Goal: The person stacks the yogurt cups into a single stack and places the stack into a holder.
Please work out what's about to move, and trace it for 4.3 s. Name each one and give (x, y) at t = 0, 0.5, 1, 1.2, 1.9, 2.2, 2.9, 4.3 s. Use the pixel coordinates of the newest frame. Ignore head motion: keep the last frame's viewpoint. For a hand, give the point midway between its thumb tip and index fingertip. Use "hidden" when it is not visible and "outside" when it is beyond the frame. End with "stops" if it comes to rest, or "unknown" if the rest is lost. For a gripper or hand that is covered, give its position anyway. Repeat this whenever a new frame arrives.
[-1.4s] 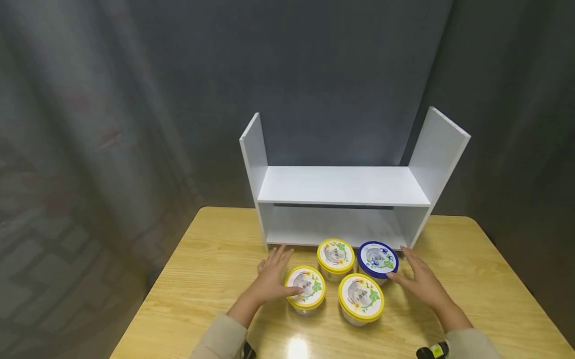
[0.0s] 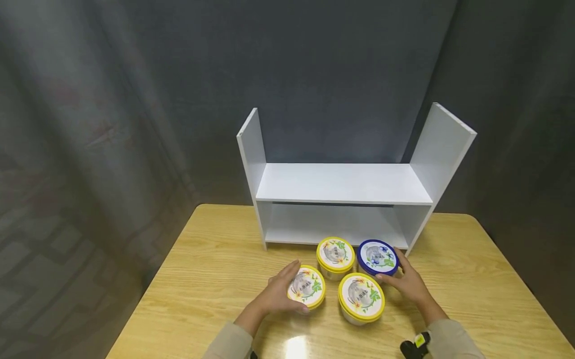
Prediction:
yogurt cup with blue lid: (377, 260) (376, 260) (376, 259) (376, 259) (378, 259) (380, 256) (382, 248) (345, 253)
right hand: (392, 264) (390, 262) (390, 263) (391, 263) (391, 261) (395, 259) (399, 250) (361, 255)

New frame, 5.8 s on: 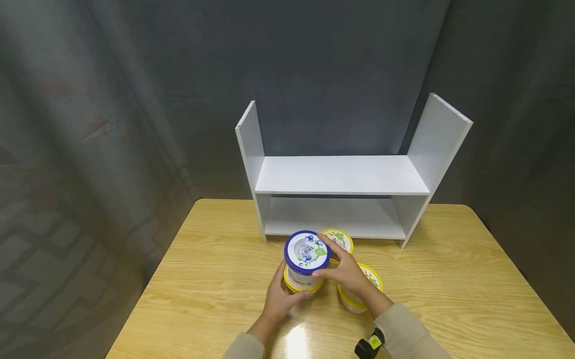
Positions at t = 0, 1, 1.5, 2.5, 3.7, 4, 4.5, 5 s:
right hand: (320, 256) (315, 257) (316, 256) (337, 259) (363, 276) (365, 280) (368, 284) (369, 289)

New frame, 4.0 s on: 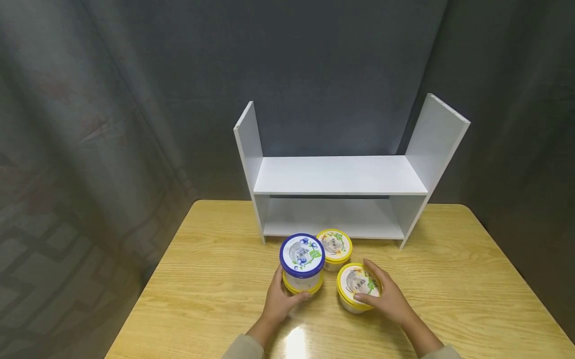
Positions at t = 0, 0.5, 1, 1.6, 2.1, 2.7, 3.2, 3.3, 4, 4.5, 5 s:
yogurt cup with yellow lid: (358, 288) (359, 289) (359, 288) (359, 288) (359, 289) (360, 283) (360, 272) (359, 270) (356, 255) (352, 246) (339, 241)
right hand: (364, 280) (367, 285) (368, 290) (368, 291) (369, 291) (371, 285) (371, 274) (371, 271) (370, 254) (366, 244) (353, 238)

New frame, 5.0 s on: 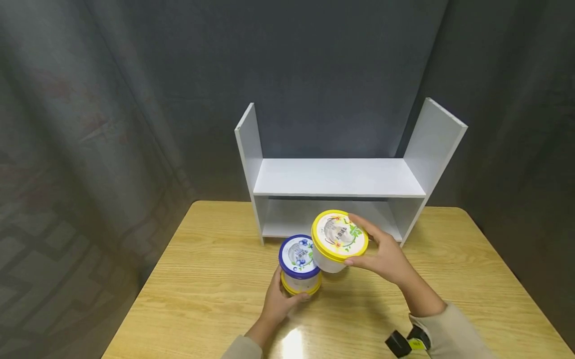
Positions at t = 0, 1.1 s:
yogurt cup with yellow lid: (339, 241) (305, 240)
right hand: (352, 239) (316, 233)

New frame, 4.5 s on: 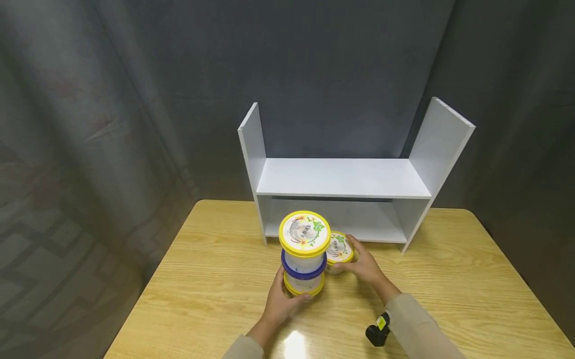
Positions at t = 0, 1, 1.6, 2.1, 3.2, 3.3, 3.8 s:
yogurt cup with yellow lid: (339, 251) (338, 252) (341, 257) (344, 248) (355, 221) (355, 217) (346, 194)
right hand: (346, 252) (344, 253) (349, 257) (354, 247) (370, 218) (370, 214) (362, 190)

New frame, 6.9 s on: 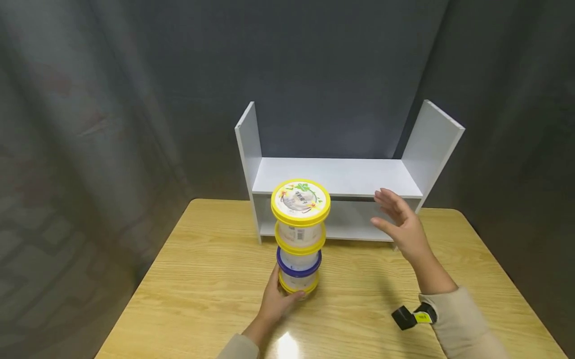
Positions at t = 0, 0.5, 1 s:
right hand: (382, 206) (418, 199) (438, 186)

